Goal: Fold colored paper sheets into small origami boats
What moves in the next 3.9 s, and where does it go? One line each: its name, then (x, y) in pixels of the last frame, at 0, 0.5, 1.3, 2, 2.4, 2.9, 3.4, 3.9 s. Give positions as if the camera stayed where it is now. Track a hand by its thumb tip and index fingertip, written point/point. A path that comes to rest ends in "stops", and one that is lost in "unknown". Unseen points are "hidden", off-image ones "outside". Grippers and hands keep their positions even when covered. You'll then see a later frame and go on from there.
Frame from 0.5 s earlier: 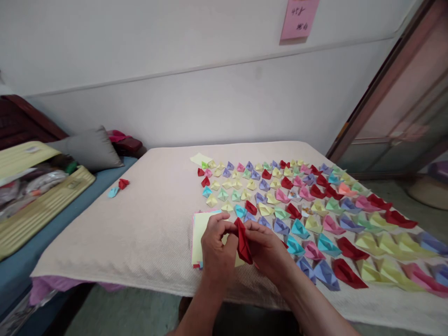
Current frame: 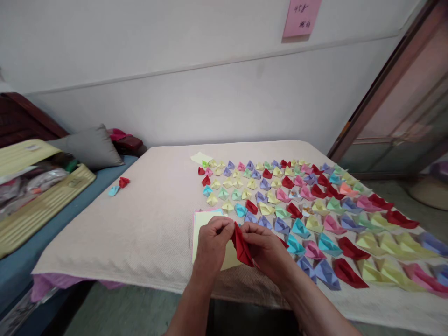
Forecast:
red origami paper boat: (242, 245) (241, 244) (237, 242) (237, 229) (239, 227) (241, 230) stops
left hand: (232, 224)/(239, 229) (229, 222)/(233, 225) (231, 229)/(227, 223) (227, 225)/(226, 216) (225, 221)/(224, 214) (230, 224)/(228, 214) (251, 238)/(248, 217) (238, 227)/(233, 210)
right hand: (241, 235)/(243, 238) (239, 233)/(243, 237) (238, 236)/(240, 239) (254, 230)/(255, 222) (258, 225)/(259, 219) (260, 228)/(258, 220) (259, 228)/(255, 221) (251, 230)/(251, 220)

